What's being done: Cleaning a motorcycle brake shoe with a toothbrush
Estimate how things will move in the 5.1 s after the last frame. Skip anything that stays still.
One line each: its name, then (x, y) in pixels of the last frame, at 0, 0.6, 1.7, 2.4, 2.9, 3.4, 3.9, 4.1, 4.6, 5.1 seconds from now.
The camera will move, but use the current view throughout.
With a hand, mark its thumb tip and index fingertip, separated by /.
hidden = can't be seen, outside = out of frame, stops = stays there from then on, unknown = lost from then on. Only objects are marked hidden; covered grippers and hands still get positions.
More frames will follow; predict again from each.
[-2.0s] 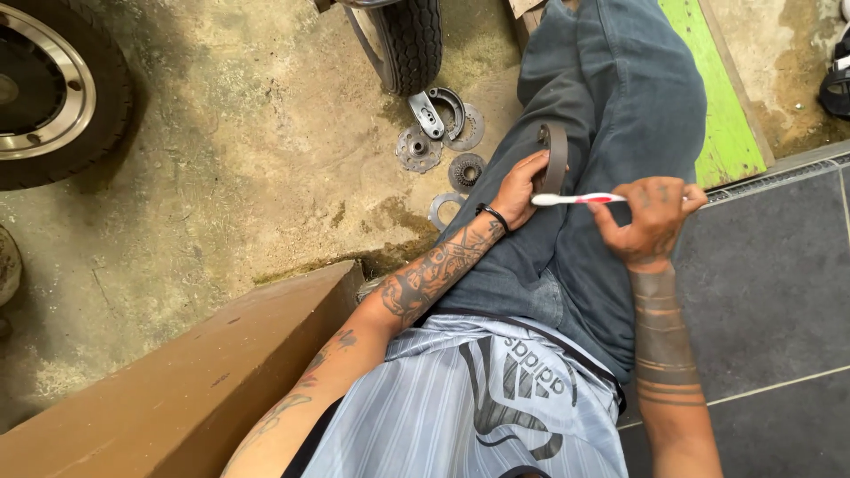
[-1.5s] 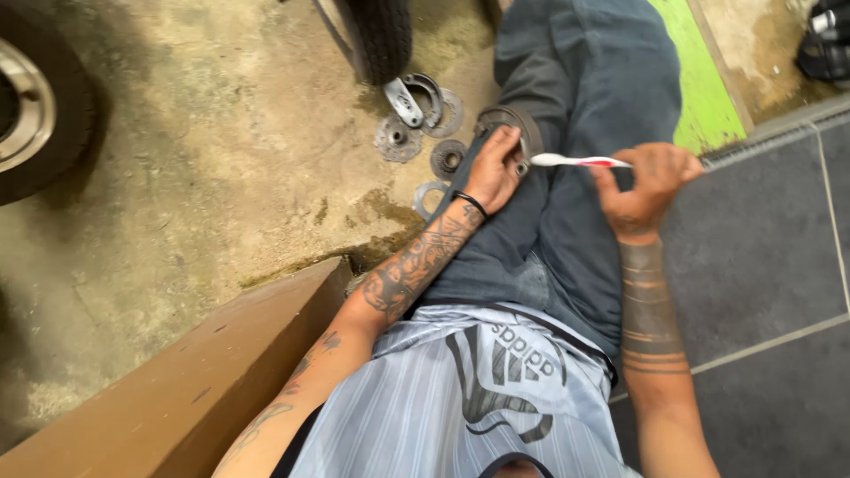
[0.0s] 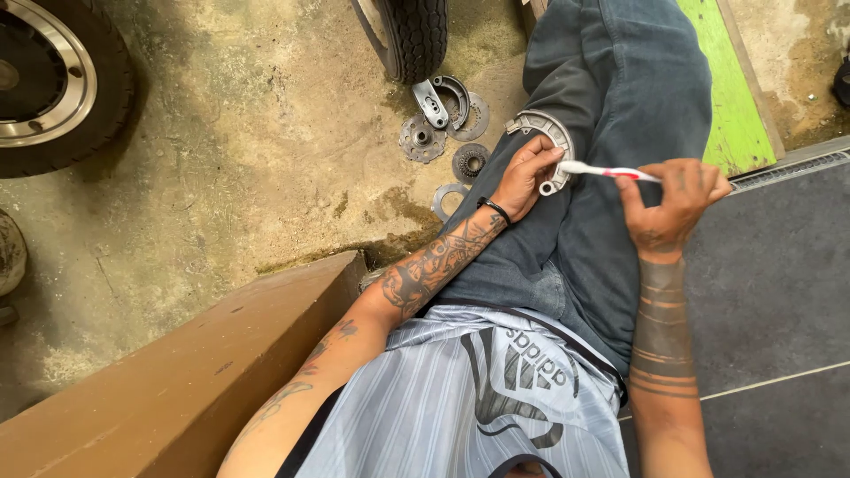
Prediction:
curved metal brake shoe: (558, 142) (559, 156) (568, 149) (566, 168) (560, 164) (560, 163) (562, 159) (568, 161) (564, 158) (561, 153)
white and red toothbrush: (634, 175) (640, 180) (642, 178) (619, 185) (643, 173) (658, 160) (656, 156) (616, 184) (623, 168) (625, 165)
left hand: (561, 149)/(554, 158) (566, 161)/(572, 160) (561, 152)/(556, 157) (560, 153)/(573, 149) (563, 149)/(575, 149) (556, 156)/(569, 149) (558, 154)/(562, 151) (560, 157)/(572, 150) (560, 144)/(569, 147) (555, 142)/(567, 141)

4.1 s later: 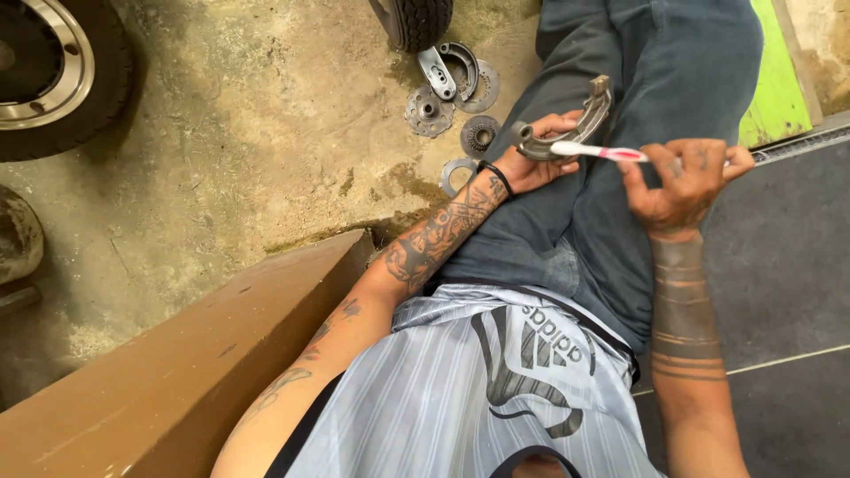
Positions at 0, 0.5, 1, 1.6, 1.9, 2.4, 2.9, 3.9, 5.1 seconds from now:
white and red toothbrush: (631, 155) (639, 138) (642, 135) (639, 132) (618, 148) (623, 155) (617, 178) (602, 175) (600, 173)
left hand: (571, 127)/(584, 120) (572, 113)/(581, 116) (567, 111)/(579, 110) (565, 107)/(578, 115) (565, 106)/(578, 103) (567, 110)/(577, 105) (574, 120)/(582, 102) (585, 130)/(597, 125) (568, 119)/(578, 107)
right hand: (631, 147)/(657, 148) (629, 142)/(650, 143) (633, 136)/(649, 142) (637, 146)/(644, 133) (627, 158)/(625, 138) (626, 167)/(624, 150) (612, 176)/(614, 165) (598, 175)/(605, 164) (594, 171)/(600, 161)

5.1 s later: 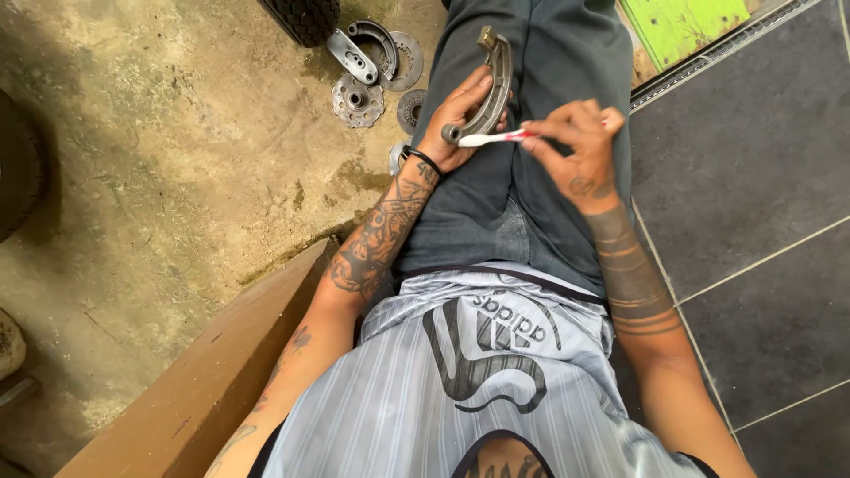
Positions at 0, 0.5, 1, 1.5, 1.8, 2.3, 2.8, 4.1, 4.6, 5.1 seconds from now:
white and red toothbrush: (531, 133) (564, 109) (548, 122) (560, 121) (565, 114) (583, 95) (566, 113) (574, 103) stops
right hand: (525, 133)/(529, 121) (543, 121)/(550, 109) (538, 126)/(542, 114) (546, 127)/(551, 114) (550, 120)/(555, 109) (562, 105)/(571, 94) (552, 112)/(559, 103) (559, 103)/(564, 98) stops

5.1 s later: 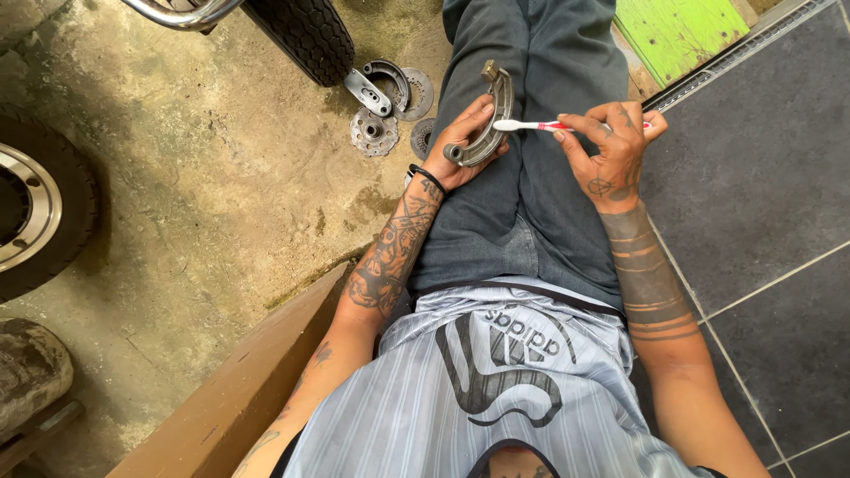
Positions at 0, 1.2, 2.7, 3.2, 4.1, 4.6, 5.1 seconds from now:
curved metal brake shoe: (498, 122) (500, 124) (509, 131) stops
white and red toothbrush: (568, 126) (577, 124) (587, 115) (602, 106) (592, 113) (585, 116) (580, 118)
left hand: (494, 107)/(500, 96) (496, 108)/(503, 97) (504, 120)/(520, 106) (509, 124)/(523, 105) (508, 123)/(522, 105) stops
right hand: (555, 128)/(558, 119) (559, 128)/(564, 119) (577, 116)/(582, 102) (589, 113)/(597, 95) (587, 115)/(589, 101) (577, 115)/(580, 106) (573, 116)/(576, 107)

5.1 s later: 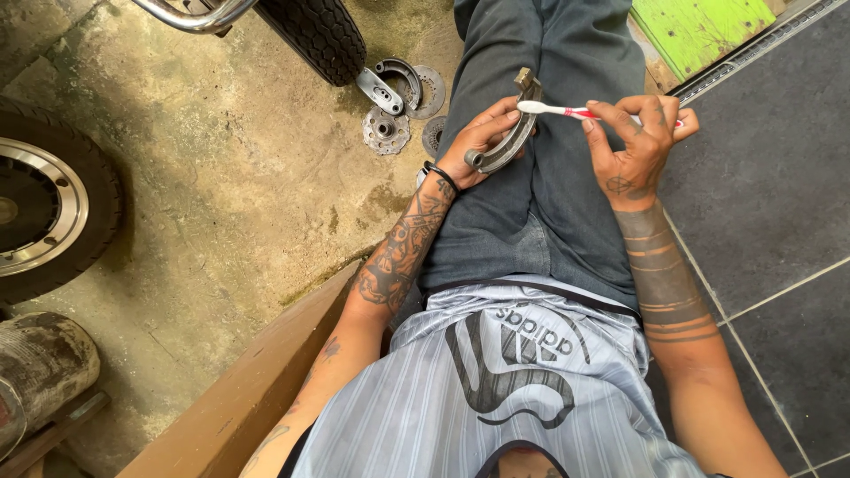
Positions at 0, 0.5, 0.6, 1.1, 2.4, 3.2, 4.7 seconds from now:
curved metal brake shoe: (521, 129) (520, 125) (519, 124) (513, 119) (498, 125) stops
white and red toothbrush: (594, 114) (588, 119) (596, 111) (580, 126) (553, 133) (548, 145) (548, 143)
left hand: (517, 115)/(532, 104) (514, 113)/(528, 103) (514, 112)/(529, 100) (506, 106)/(521, 85) (500, 97)/(520, 84) (496, 97)/(515, 87) (495, 96)/(504, 95)
right hand: (586, 112)/(590, 102) (581, 116)/(582, 110) (584, 112)/(587, 105) (571, 125)/(574, 116) (550, 138)/(547, 127) (546, 151)/(544, 139) (542, 150)/(541, 134)

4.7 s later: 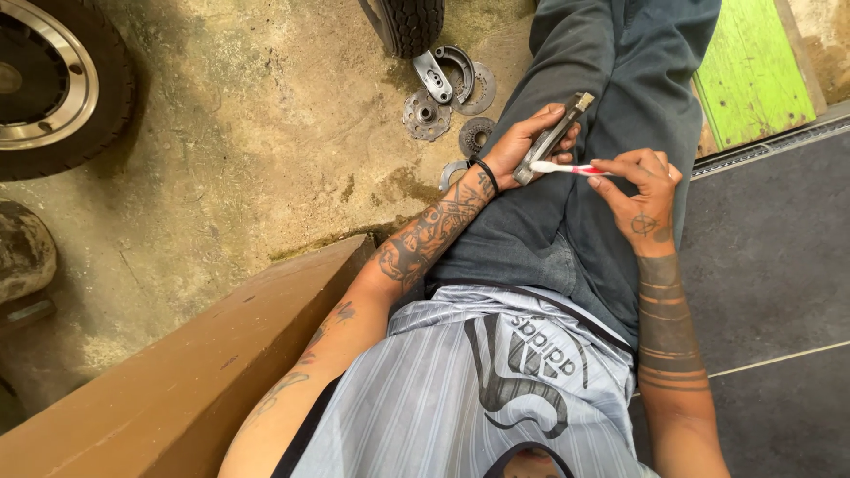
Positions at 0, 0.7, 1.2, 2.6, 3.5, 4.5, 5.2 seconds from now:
white and red toothbrush: (600, 170) (618, 156) (598, 164) (613, 154) (600, 166) (607, 176) (604, 167)
right hand: (592, 175)/(597, 159) (604, 164)/(610, 149) (593, 167)/(597, 154) (604, 163)/(609, 150) (596, 168)/(598, 161) (590, 177)/(600, 176) (594, 167)/(601, 160)

